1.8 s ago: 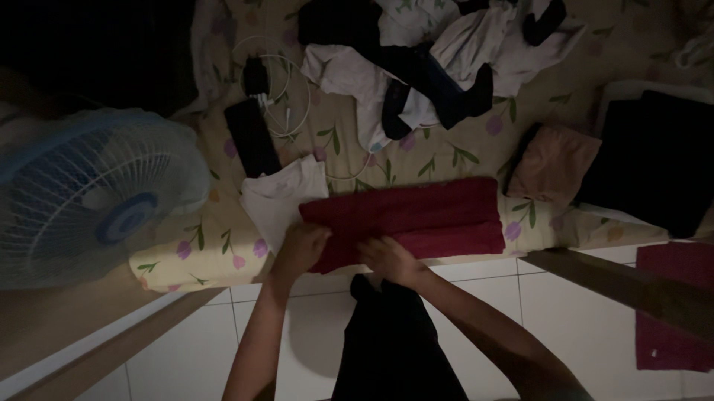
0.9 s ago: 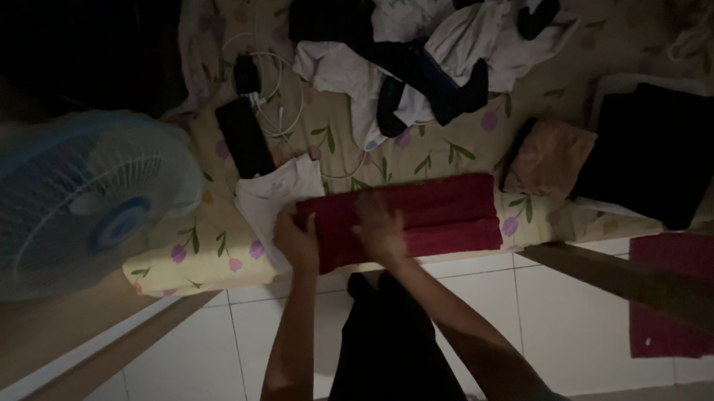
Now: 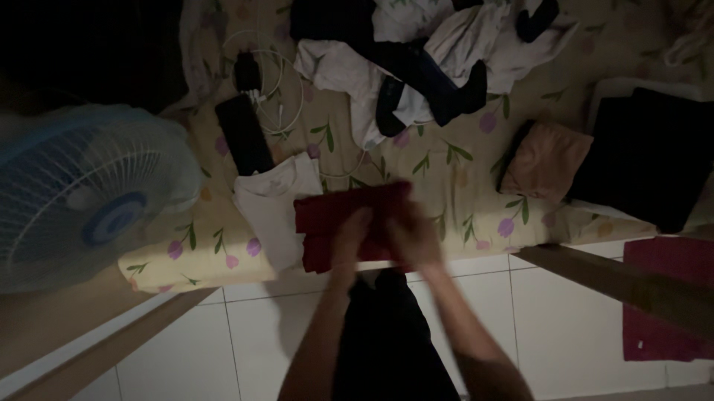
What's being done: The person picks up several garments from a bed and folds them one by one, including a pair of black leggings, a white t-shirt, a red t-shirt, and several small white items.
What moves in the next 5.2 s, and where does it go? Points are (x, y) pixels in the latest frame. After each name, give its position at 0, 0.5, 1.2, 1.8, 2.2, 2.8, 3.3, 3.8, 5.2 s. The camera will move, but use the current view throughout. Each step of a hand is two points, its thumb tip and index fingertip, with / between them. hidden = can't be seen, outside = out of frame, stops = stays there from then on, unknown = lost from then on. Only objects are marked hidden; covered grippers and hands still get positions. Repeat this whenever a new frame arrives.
red printed t-shirt: (357, 226) (336, 229) (326, 248) (322, 256) (273, 203) (279, 201) (290, 193) stops
white briefs with navy waistband: (455, 58) (455, 58) (455, 58) (455, 58) (455, 58) (455, 58) (454, 50) (438, 165) (420, 99)
left hand: (359, 220)/(364, 208) (313, 221)/(310, 219) (297, 248)/(328, 241) (298, 246)/(314, 239) (251, 215)/(254, 210) (293, 220)/(271, 203) (383, 195)/(380, 175) (414, 158)/(403, 139) (386, 176)/(377, 164)
right hand: (392, 223)/(398, 205) (366, 218)/(369, 196) (360, 290)/(355, 275) (362, 243)/(364, 217) (318, 192)/(322, 172) (322, 195)/(322, 179) (465, 64)/(470, 51) (467, 158)/(469, 132) (481, 176)/(493, 158)

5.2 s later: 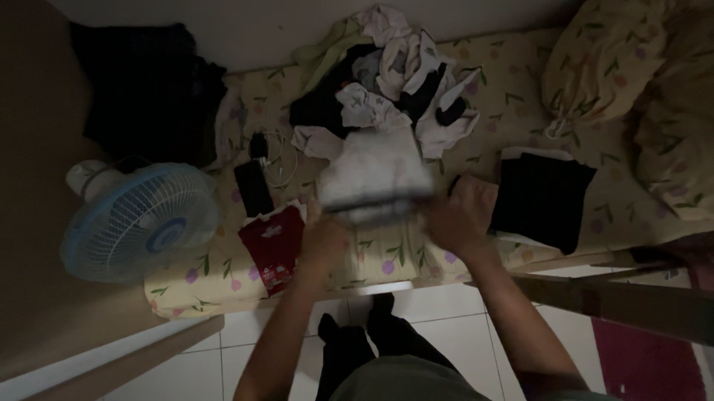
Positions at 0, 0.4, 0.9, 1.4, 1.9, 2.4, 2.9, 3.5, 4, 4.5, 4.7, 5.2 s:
white briefs with navy waistband: (375, 178) (387, 232) (382, 213) (384, 251) (386, 211) (388, 235) (388, 240) (387, 239) (385, 239) (384, 223) (392, 213) (393, 220)
left hand: (351, 233)/(345, 224) (336, 225)/(328, 222) (331, 206)/(325, 203) (327, 224)/(324, 227) (339, 255)/(337, 244) (351, 244)/(344, 225) (346, 211)/(349, 214) (338, 236)/(331, 233) (345, 254)/(352, 259) (348, 227)/(346, 226) (369, 208)/(358, 194) (389, 203)/(386, 188)
right hand: (423, 233)/(432, 219) (431, 216)/(440, 216) (444, 190)/(441, 190) (431, 222)/(431, 223) (427, 256)/(425, 250) (424, 263)/(429, 255) (388, 259)/(385, 241) (412, 271)/(421, 266) (418, 266)/(420, 271) (419, 253)/(418, 239) (419, 234)/(414, 223) (400, 214)/(398, 194)

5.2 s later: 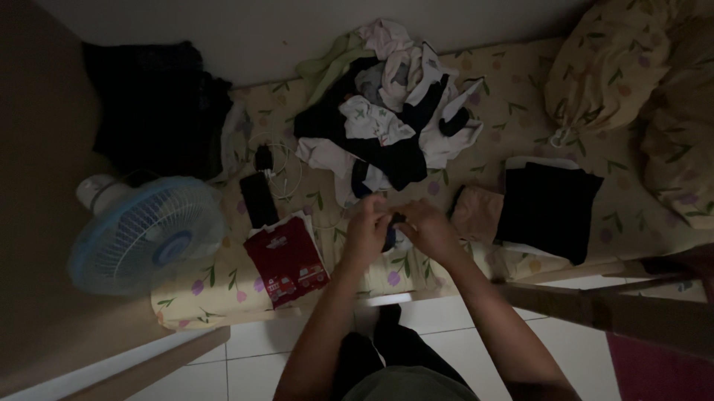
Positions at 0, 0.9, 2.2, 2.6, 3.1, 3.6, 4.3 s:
white briefs with navy waistband: (390, 232) (386, 238) (385, 264) (387, 269) (390, 269) (393, 268) (391, 256)
left hand: (387, 215)/(383, 200) (369, 230)/(366, 214) (364, 299)/(367, 288) (365, 250)/(359, 239) (368, 243)/(365, 243) (373, 265)/(373, 255) (379, 278)/(376, 264)
right hand: (397, 226)/(395, 206) (407, 226)/(404, 210) (416, 294)/(404, 285) (398, 256)/(406, 245) (404, 258)/(403, 250) (416, 280)/(414, 268) (419, 262)/(415, 250)

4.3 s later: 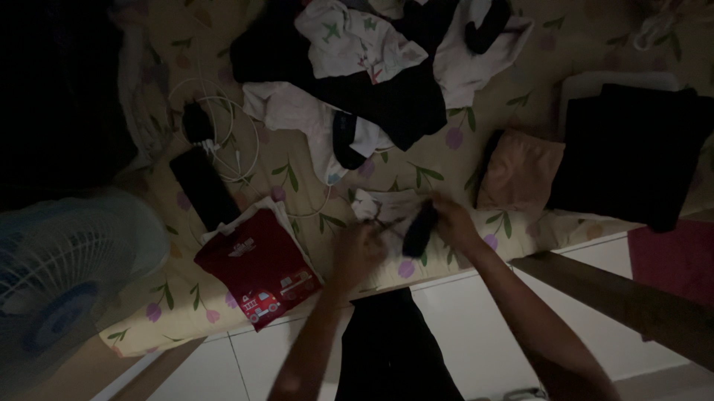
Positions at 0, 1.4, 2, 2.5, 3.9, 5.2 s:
white briefs with navy waistband: (396, 221) (327, 227) (318, 217) (328, 225) stops
white airplane-print briefs: (357, 42) (357, 42) (344, 29) (356, 138) (403, 251) (419, 228)
left hand: (383, 250)/(378, 232) (318, 220)/(297, 213) (341, 242)/(326, 221) (354, 200)/(314, 164) (352, 180)/(353, 191) (324, 204)/(345, 190)
right hand: (430, 220)/(424, 205) (342, 248)/(344, 239) (332, 93)/(322, 75) (418, 141)/(411, 141) (431, 209)/(423, 201) (468, 213)/(463, 196)

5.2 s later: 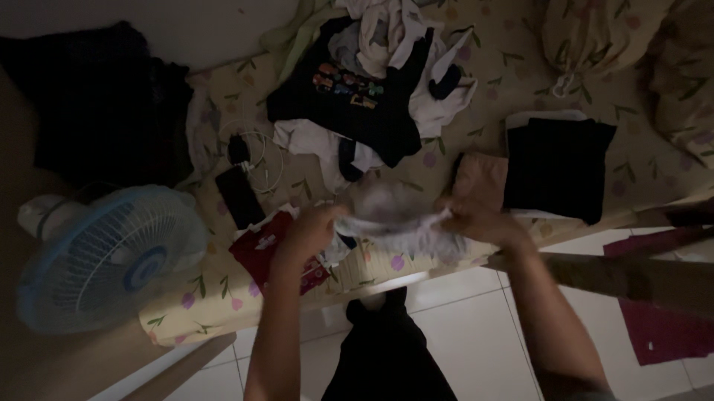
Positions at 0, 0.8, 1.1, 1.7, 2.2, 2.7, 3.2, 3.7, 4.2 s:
white airplane-print briefs: (393, 221) (398, 218) (383, 217) (400, 215) (405, 207) (410, 201) (406, 246) (410, 245) (406, 231)
left hand: (328, 219)/(345, 208) (338, 200)/(341, 192) (352, 193)/(345, 178) (390, 209)/(393, 197) (372, 222)/(384, 222) (378, 212)/(382, 193) (393, 282)/(397, 276) (397, 288)/(409, 260) (387, 249)/(385, 252)
right hand: (438, 225)/(434, 213) (450, 212)/(451, 221) (421, 261)/(406, 260) (416, 210)/(413, 201) (430, 199)/(431, 185) (441, 199)/(437, 183) (443, 268)/(435, 260) (438, 229)/(440, 216) (427, 246)/(428, 240)

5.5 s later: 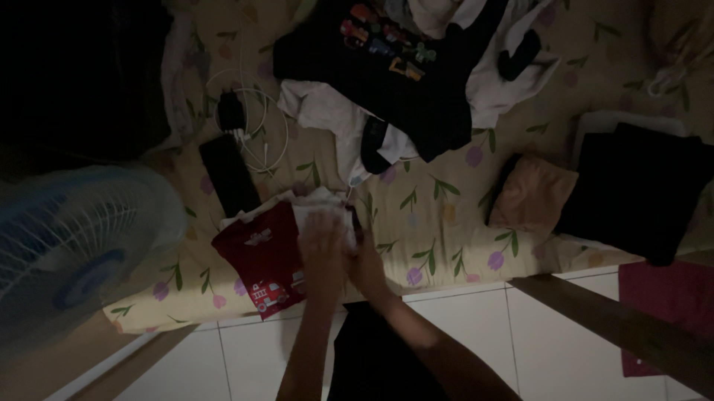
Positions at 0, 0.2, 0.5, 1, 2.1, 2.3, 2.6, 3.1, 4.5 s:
white sock with black sole: outside outside outside outside (413, 165) (405, 198) (408, 234) (474, 298) (426, 234)
white sock with black sole: (519, 48) (519, 48) (519, 48) (519, 48) (593, 75) (587, 144) (528, 209) (472, 230) (471, 216)
left hand: (343, 244)/(333, 219) (345, 241)/(332, 212) (345, 240)/(331, 214) (417, 187)/(409, 154) (381, 169)/(379, 158) (373, 173)/(373, 158) (389, 186)/(384, 169) (453, 209)/(460, 177) (411, 183)/(418, 174)
right hand: (339, 248)/(353, 231) (350, 248)/(352, 231) (410, 157)/(412, 142) (457, 95)/(457, 82) (622, 72)/(631, 51) (646, 113)/(669, 79) (600, 168)/(604, 143) (486, 229)/(486, 209) (474, 220)/(492, 193)

